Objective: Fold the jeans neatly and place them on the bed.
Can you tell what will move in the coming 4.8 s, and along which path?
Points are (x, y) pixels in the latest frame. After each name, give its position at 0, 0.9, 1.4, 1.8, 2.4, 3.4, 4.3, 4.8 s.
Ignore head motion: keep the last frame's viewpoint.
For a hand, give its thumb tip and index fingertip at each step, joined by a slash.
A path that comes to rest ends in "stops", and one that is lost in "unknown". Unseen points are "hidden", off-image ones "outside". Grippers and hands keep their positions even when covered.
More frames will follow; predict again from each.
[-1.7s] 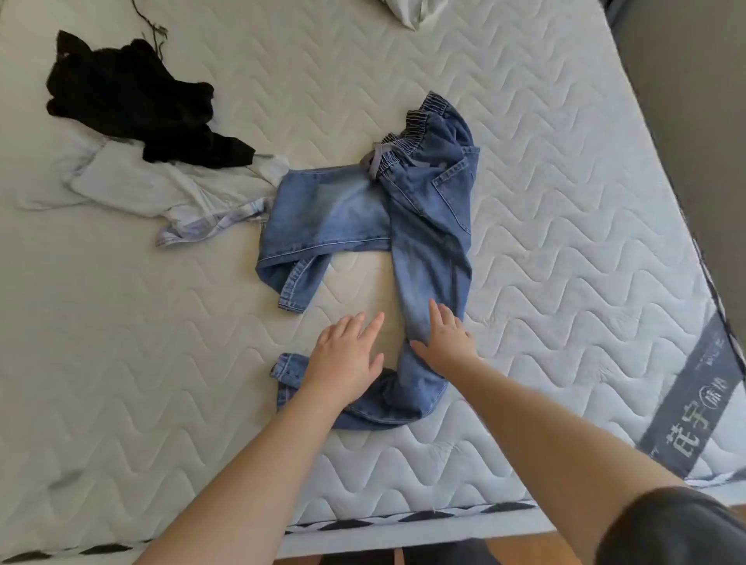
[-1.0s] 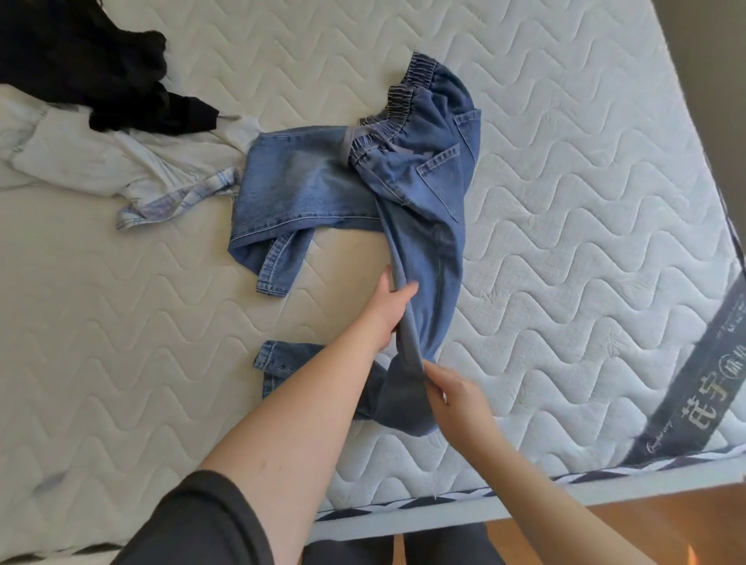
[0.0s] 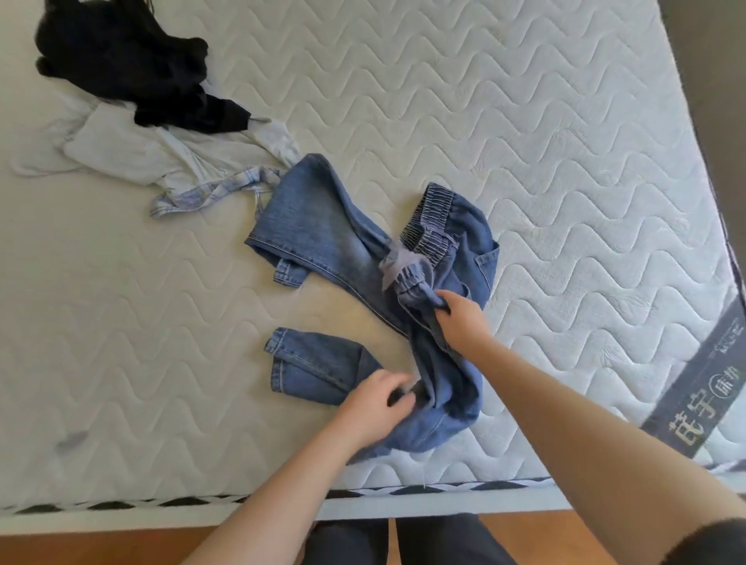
blue jeans: (417, 312) (492, 409) (417, 481) (367, 534) (301, 544) (159, 495) hidden hidden
left hand: (410, 393)/(414, 375) (445, 333)/(449, 323) (398, 383)/(375, 358) (298, 402)/(279, 395) (152, 426)/(173, 342) unknown
right hand: (442, 309)/(429, 303) (579, 350)/(569, 336) (546, 355)/(560, 303) (462, 494)/(465, 471) (306, 529)/(324, 492) (170, 452)/(233, 306) unknown

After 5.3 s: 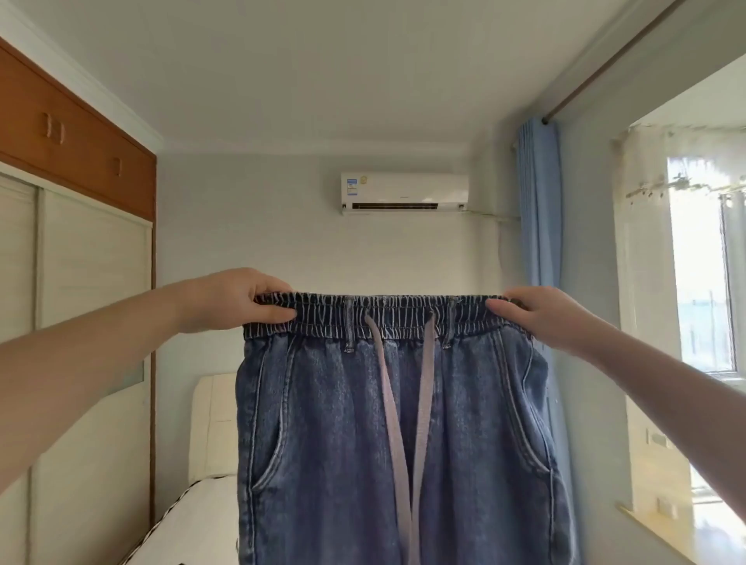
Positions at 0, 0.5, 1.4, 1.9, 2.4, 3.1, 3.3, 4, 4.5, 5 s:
blue jeans: (396, 454) (415, 500) outside outside outside outside outside outside outside outside
left hand: (297, 316)/(305, 316) (365, 359)/(370, 374) (377, 436)/(376, 447) (349, 524)/(370, 513) outside outside outside outside outside outside
right hand: (484, 303)/(510, 323) (440, 344)/(451, 382) (440, 473)/(406, 448) (410, 551)/(410, 536) outside/(407, 554) outside outside outside outside outside

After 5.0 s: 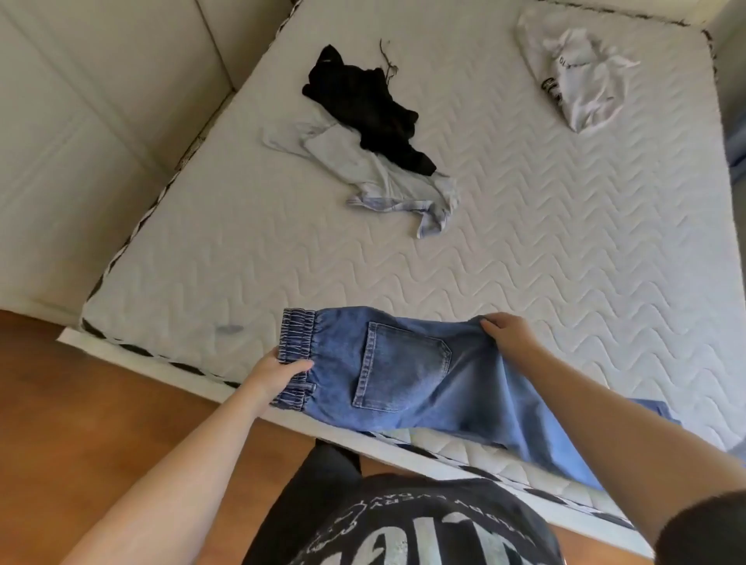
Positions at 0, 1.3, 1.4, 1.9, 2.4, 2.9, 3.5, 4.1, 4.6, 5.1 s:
blue jeans: (472, 390) (417, 369) (417, 369) (404, 361) (413, 359) (397, 348) (371, 342) (422, 368) (443, 366) (458, 392)
left hand: (314, 362)/(307, 351) (402, 345)/(409, 330) (434, 358)/(441, 341) (513, 407)/(518, 392) (537, 393)/(536, 391) (515, 356)/(516, 367) (370, 300)/(372, 285) (577, 348)/(574, 345) (634, 346)/(629, 353) (639, 383)/(630, 370)
right hand: (484, 325)/(475, 325) (508, 385)/(502, 370) (534, 401)/(530, 387) (594, 448)/(603, 438) (583, 423)/(586, 429) (525, 392)/(524, 385) (471, 335)/(464, 340) (615, 406)/(605, 402) (646, 461)/(661, 468) (665, 478)/(665, 484)

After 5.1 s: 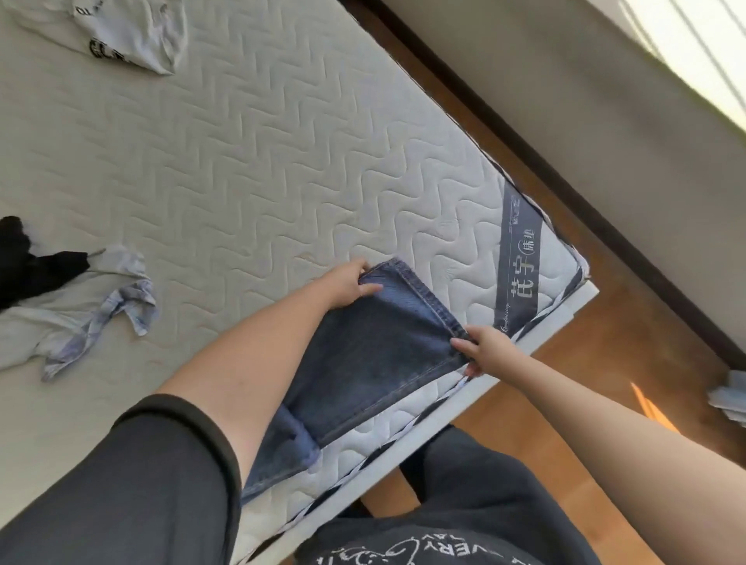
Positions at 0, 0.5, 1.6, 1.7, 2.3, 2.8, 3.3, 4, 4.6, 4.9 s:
blue jeans: (286, 443) (301, 416) (299, 420) (301, 419) (296, 419) (293, 407) (254, 422) outside outside outside
left hand: (376, 289)/(368, 279) (382, 272)/(397, 263) (321, 346)/(308, 336) (317, 347)/(307, 338) (305, 354)/(292, 343) (267, 358)/(261, 360) (178, 433)/(172, 442) outside/(51, 529) (69, 484)/(84, 465) (149, 431)/(170, 424)
right hand: (451, 344)/(454, 348) (469, 322)/(470, 319) (361, 398)/(375, 414) (363, 396)/(372, 409) (344, 410)/(354, 428) (335, 411)/(343, 429) (245, 475)/(246, 474) outside/(154, 526) (205, 533)/(206, 505) (305, 494)/(292, 490)

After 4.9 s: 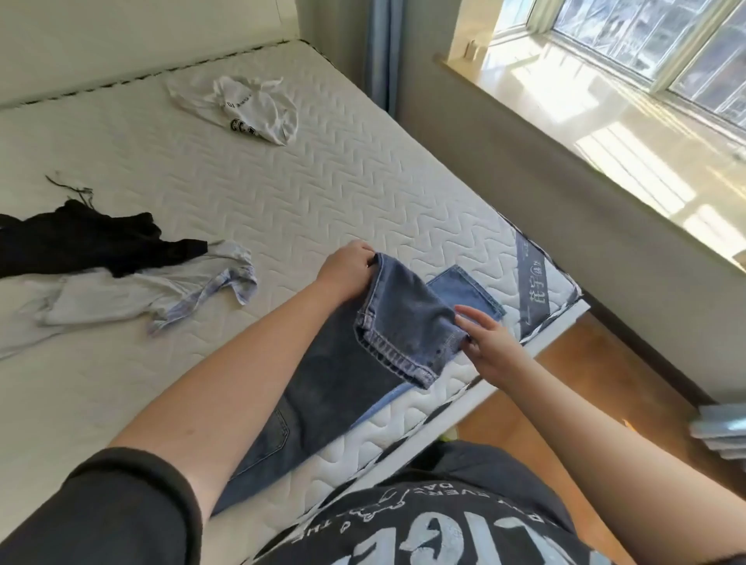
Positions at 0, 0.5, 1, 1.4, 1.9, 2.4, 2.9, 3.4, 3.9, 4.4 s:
blue jeans: (338, 384) (407, 335) (420, 335) (422, 342) (422, 329) (431, 329) (428, 320) (421, 326) (374, 354) (346, 379)
left hand: (372, 263)/(373, 272) (424, 269)/(446, 266) (445, 278)/(450, 282) (442, 296)/(451, 299) (454, 276)/(452, 277) (455, 272)/(451, 271) (462, 272)/(460, 274) (448, 271)/(448, 265) (348, 312)/(349, 306) (270, 369)/(250, 359)
right hand: (454, 321)/(449, 313) (497, 338)/(485, 307) (495, 340)/(484, 325) (489, 344)/(473, 327) (480, 334)/(475, 328) (495, 313)/(499, 319) (501, 308)/(506, 309) (499, 297)/(503, 293) (409, 323)/(405, 319) (314, 343)/(310, 329)

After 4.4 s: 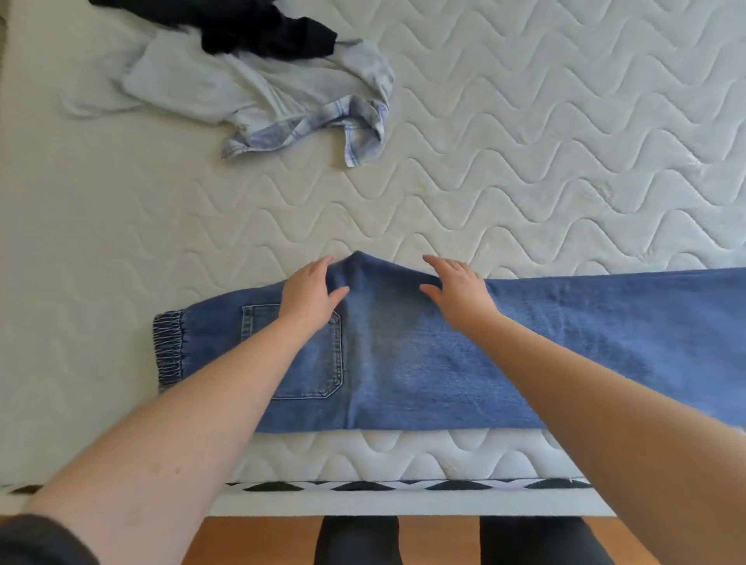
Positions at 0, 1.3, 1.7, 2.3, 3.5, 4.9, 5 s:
blue jeans: (443, 355) (456, 360) (460, 360) (460, 360) (438, 336) (386, 357) (384, 356)
left hand: (346, 286)/(327, 256) (342, 363)/(339, 328) (337, 319)/(325, 294) (341, 323)/(327, 294) (622, 364)/(644, 324) (327, 343)/(331, 322) (324, 341)/(331, 325)
right hand: (423, 282)/(427, 255) (385, 353)/(381, 320) (365, 305)/(367, 277) (452, 311)/(461, 278) outside (365, 357)/(380, 322) (358, 360)/(375, 327)

